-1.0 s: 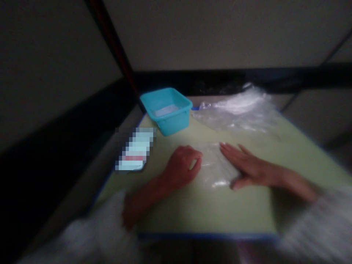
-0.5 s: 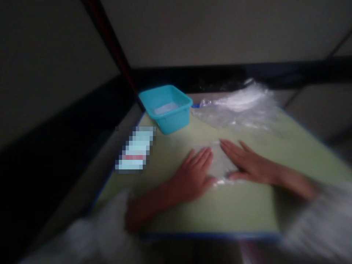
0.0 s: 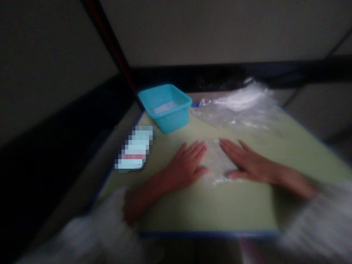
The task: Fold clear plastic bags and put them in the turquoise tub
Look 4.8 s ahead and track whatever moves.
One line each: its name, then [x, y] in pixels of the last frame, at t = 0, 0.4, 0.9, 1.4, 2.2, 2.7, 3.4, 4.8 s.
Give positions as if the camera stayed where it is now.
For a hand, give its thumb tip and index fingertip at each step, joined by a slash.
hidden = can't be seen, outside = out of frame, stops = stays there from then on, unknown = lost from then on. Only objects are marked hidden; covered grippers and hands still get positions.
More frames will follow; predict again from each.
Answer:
left hand: [207, 170]/[207, 150] [208, 166]/[205, 147] [214, 188]/[226, 174] [211, 184]/[217, 169] [224, 176]/[213, 149] [208, 153]/[211, 148] [208, 153]/[210, 150] [197, 143]/[198, 148]

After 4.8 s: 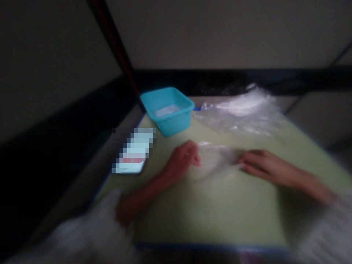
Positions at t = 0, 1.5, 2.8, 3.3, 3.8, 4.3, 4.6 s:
left hand: [198, 148]/[198, 153] [198, 158]/[197, 154] [217, 151]/[218, 146] [205, 148]/[209, 140] [205, 147]/[208, 140] [204, 148]/[206, 141] [192, 161]/[195, 160]
right hand: [241, 166]/[241, 170] [232, 158]/[238, 161] [234, 157]/[235, 150] [235, 156]/[235, 149] [236, 156]/[231, 151] [223, 173]/[219, 149] [223, 173]/[220, 147]

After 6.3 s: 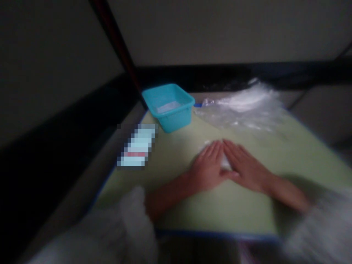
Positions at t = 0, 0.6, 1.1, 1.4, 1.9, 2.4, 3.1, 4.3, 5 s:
clear plastic bag: [223, 158] [220, 156] [222, 154] [223, 154] [220, 157] [214, 161] [211, 160] [210, 157] [209, 156]
left hand: [238, 176]/[223, 147] [221, 168]/[210, 145] [212, 172]/[209, 146] [208, 167]/[216, 158] [201, 157]/[205, 157] [188, 145]/[196, 136] [226, 189]/[225, 162] [231, 201]/[230, 168] unknown
right hand: [223, 176]/[222, 145] [224, 173]/[226, 145] [240, 146]/[235, 146] [239, 147]/[237, 149] [238, 153]/[241, 157] [236, 175]/[233, 177] [230, 168]/[217, 153] [227, 167]/[213, 152] [228, 166]/[214, 150]

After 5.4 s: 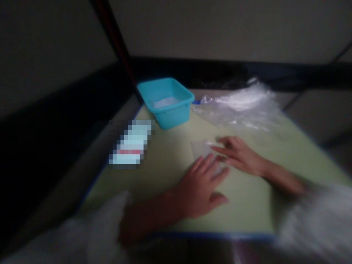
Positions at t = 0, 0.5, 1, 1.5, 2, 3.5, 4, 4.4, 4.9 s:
clear plastic bag: [206, 154] [206, 153] [206, 153] [207, 153] [211, 164] [207, 158] [206, 158] [207, 158] [208, 164]
left hand: [229, 203]/[230, 172] [226, 198]/[229, 170] [220, 203]/[228, 177] [218, 188]/[225, 166] [212, 172]/[210, 149] [216, 201]/[228, 173] [215, 205]/[227, 175] [213, 208]/[227, 180] [201, 187]/[210, 155]
right hand: [226, 164]/[212, 149] [225, 164]/[211, 148] [225, 164]/[212, 148] [224, 164]/[212, 149] [224, 164]/[211, 147] [236, 188]/[232, 191] [237, 190]/[235, 193] [236, 190]/[237, 194] [229, 180]/[226, 182]

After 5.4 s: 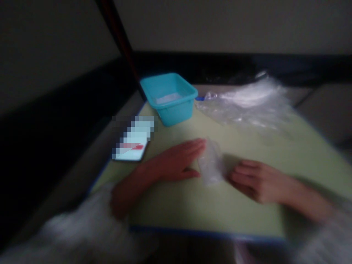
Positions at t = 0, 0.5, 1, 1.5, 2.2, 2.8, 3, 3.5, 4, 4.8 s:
clear plastic bag: [211, 162] [213, 164] [214, 160] [217, 155] [213, 151] [209, 152] [208, 152] [210, 153] stops
right hand: [234, 183]/[234, 188] [234, 183]/[226, 184] [234, 176]/[231, 175] [225, 160]/[232, 162] [221, 146]/[226, 140] [212, 173]/[204, 150] [211, 177]/[204, 148] [213, 175]/[209, 143] [212, 178]/[209, 145] [219, 172]/[210, 148]

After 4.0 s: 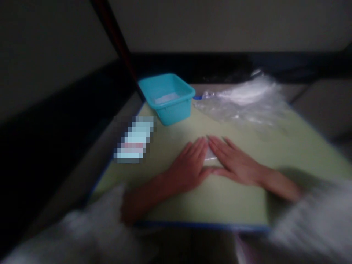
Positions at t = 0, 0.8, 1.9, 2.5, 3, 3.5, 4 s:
clear plastic bag: [210, 151] [211, 152] [215, 155] [215, 157] [216, 153] stops
left hand: [213, 170]/[209, 147] [213, 171]/[210, 145] [210, 155]/[208, 162] [210, 157]/[208, 163] [209, 152]/[206, 136] [207, 154]/[213, 149] [208, 155]/[211, 140]
right hand: [212, 174]/[207, 143] [218, 169]/[209, 146] [226, 147]/[227, 142] [219, 156]/[216, 155] [218, 154]/[214, 148] [219, 157]/[214, 148] [220, 157]/[214, 141]

